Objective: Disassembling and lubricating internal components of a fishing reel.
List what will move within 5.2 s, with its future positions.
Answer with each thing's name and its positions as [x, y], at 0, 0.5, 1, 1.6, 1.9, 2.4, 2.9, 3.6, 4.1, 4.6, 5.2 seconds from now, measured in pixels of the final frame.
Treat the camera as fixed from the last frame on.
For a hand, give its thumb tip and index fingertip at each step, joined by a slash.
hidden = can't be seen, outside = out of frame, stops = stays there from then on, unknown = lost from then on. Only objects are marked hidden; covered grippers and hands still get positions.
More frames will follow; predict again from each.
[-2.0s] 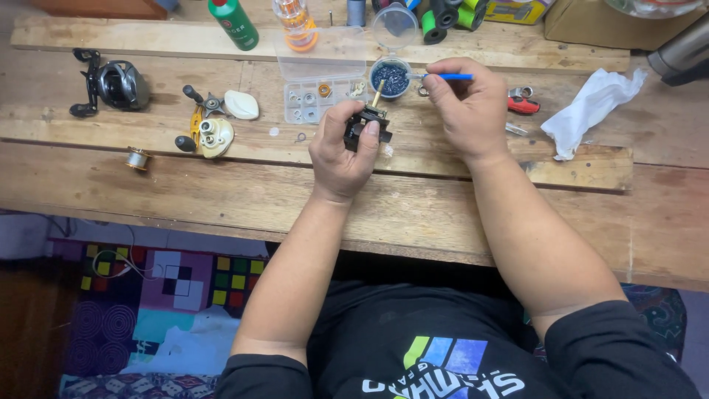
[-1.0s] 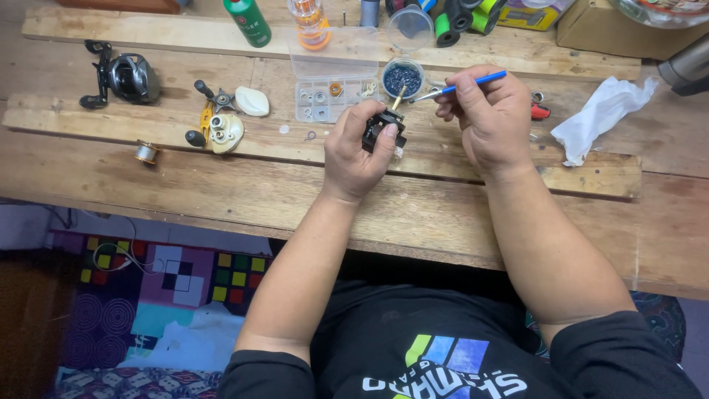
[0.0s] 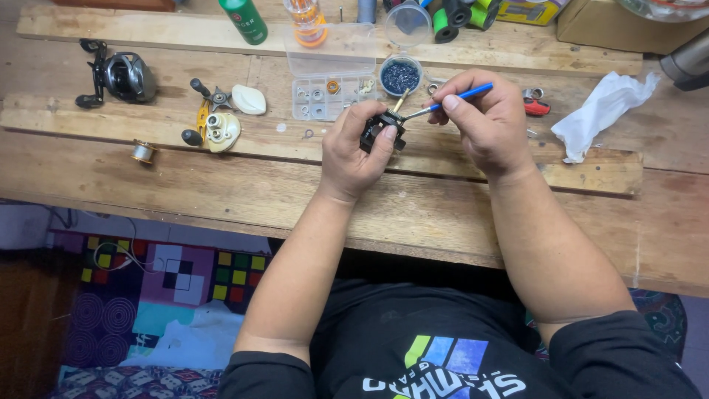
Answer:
black fishing reel body with brass shaft: [383, 130] [383, 131] [382, 131] [395, 139] [397, 141] [397, 141] [394, 139] [386, 132] stops
left hand: [388, 127]/[383, 109] [389, 128]/[384, 110] [387, 129]/[382, 109] [404, 139]/[401, 121] [406, 141]/[403, 122] [405, 140]/[402, 122] [401, 138]/[397, 121] [392, 131]/[387, 112] stops

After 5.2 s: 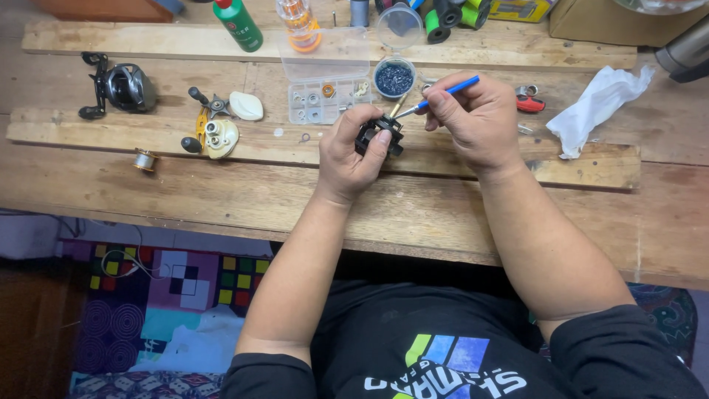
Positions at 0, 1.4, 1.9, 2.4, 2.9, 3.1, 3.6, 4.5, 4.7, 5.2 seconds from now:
black fishing reel body with brass shaft: [380, 135] [382, 122] [384, 122] [367, 114] [371, 116] [382, 120] [445, 142] [481, 151] stops
small blue-handled brush: [435, 99] [452, 70] [433, 89] [406, 76] [397, 71] [403, 69] stops
crumpled white tissue: [595, 105] [595, 105] [595, 105] [595, 105] [595, 105] [595, 105] [615, 85] [520, 93] [524, 87] [541, 85]
left hand: [382, 132]/[379, 114] [394, 140]/[355, 99] [398, 133]/[360, 101] [381, 124]/[339, 99] [388, 126]/[347, 98] [395, 130]/[357, 98] [448, 163]/[436, 84] [479, 168]/[500, 85] [480, 166]/[494, 81] [479, 165]/[482, 74]
right hand: [429, 93]/[428, 96] [468, 78]/[446, 66] [434, 90]/[430, 81] [411, 83]/[412, 75] [420, 78]/[423, 69] [489, 79]/[492, 66] [604, 116]/[595, 89] [497, 93]/[497, 65] [504, 83]/[509, 52] [542, 82]/[524, 64]

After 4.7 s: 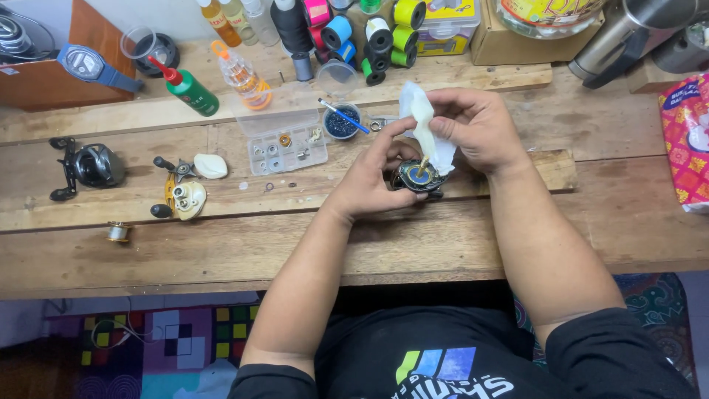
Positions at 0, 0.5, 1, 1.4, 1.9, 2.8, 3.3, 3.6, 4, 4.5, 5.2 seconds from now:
black fishing reel body with brass shaft: [419, 176] [417, 175] [421, 179] [421, 179] [420, 179] [423, 185] [421, 185] [421, 186] [422, 189] [424, 182] [405, 159]
crumpled white tissue: [427, 126] [444, 121] [436, 96] [426, 85] [410, 110] [416, 124] [421, 108] [414, 122] [417, 126] [492, 87] [521, 105]
left hand: [420, 193]/[417, 119] [420, 192]/[406, 115] [424, 197]/[427, 130] [426, 198]/[426, 126] [424, 197]/[424, 125] [424, 202]/[435, 137] [423, 204]/[431, 133] [423, 205]/[431, 137] [420, 207]/[435, 136] [415, 196]/[423, 130] [409, 180]/[373, 101]
right hand: [425, 120]/[425, 93] [457, 114]/[441, 100] [451, 95]/[453, 86] [433, 127]/[442, 93] [421, 121]/[421, 106] [438, 101]/[434, 116] [445, 101]/[440, 103] [434, 113]/[434, 123] [438, 110]/[440, 125] [514, 68]/[522, 58] [410, 193]/[404, 122]

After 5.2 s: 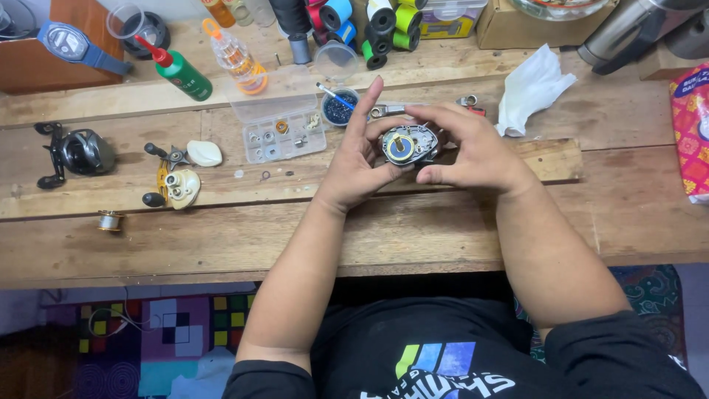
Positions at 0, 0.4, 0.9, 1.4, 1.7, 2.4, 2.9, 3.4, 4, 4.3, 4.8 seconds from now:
black fishing reel body with brass shaft: [410, 145] [408, 143] [410, 128] [404, 127] [403, 130] [405, 126] [407, 127] [406, 120] stops
left hand: [413, 168]/[377, 84] [404, 163]/[369, 85] [404, 159]/[367, 88] [394, 146]/[383, 131] [393, 142]/[387, 136] [391, 139]/[381, 137] [392, 140]/[386, 136] [389, 134]/[379, 132] [392, 135]/[385, 129] [390, 133]/[381, 131] [390, 132]/[380, 136]
right hand: [414, 181]/[410, 106] [395, 171]/[397, 113] [401, 147]/[408, 101] [410, 140]/[404, 103] [408, 142]/[399, 107] [410, 135]/[403, 109] [410, 134]/[405, 109] [405, 123]/[401, 106] [410, 125]/[404, 105] [408, 123]/[398, 106] [414, 122]/[398, 108]

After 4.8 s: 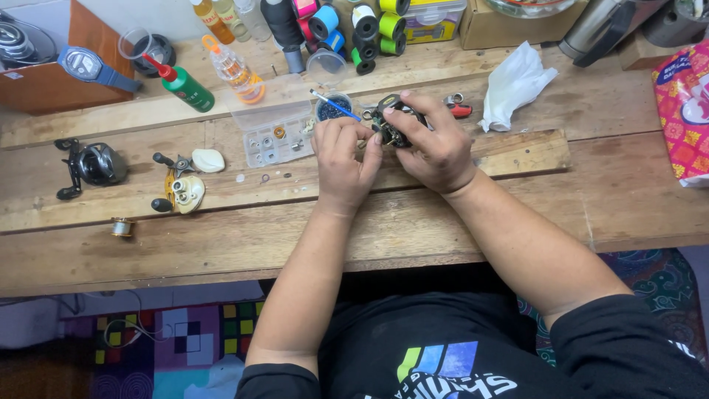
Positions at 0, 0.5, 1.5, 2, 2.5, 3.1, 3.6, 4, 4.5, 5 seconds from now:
right hand: [401, 126]/[383, 113] [403, 127]/[384, 110] [392, 129]/[380, 117] [392, 131]/[381, 118] [394, 134]/[381, 119] [394, 135]/[381, 119] [393, 135]/[381, 121] [392, 134]/[379, 123] [394, 138]/[383, 120] [395, 140]/[386, 118]

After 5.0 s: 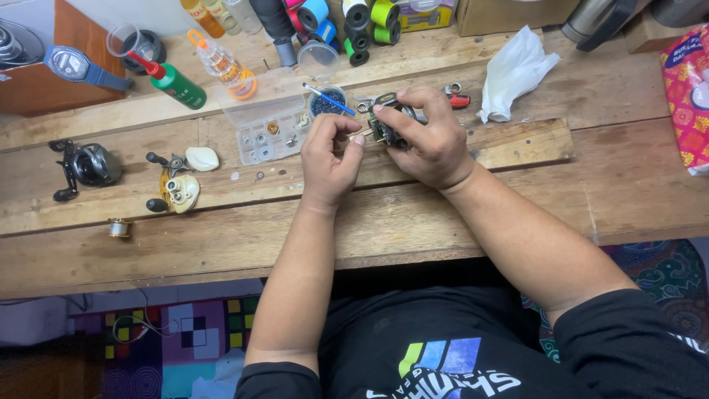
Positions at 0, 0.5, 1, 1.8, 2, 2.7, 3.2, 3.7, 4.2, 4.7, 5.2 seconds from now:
black fishing reel body with brass shaft: [392, 121] [398, 111] [384, 133] [382, 140] [381, 140] [374, 142] [367, 142] [250, 172] [214, 177] [218, 175] [219, 168]
left hand: [362, 136]/[357, 129] [359, 145]/[344, 118] [378, 151]/[370, 116] [377, 144]/[373, 126] [378, 144]/[372, 124] [393, 164]/[373, 120] [387, 162]/[363, 123] [273, 176]/[235, 158] [236, 175]/[201, 166] [238, 175]/[205, 164] [241, 166]/[207, 158]
right hand: [390, 133]/[378, 110] [393, 128]/[402, 85] [378, 151]/[376, 111] [391, 133]/[378, 118] [391, 137]/[381, 116] [384, 158]/[374, 112] [390, 150]/[379, 109] [318, 157]/[311, 153] [276, 165]/[272, 154] [276, 165]/[278, 161] [293, 141]/[292, 145]

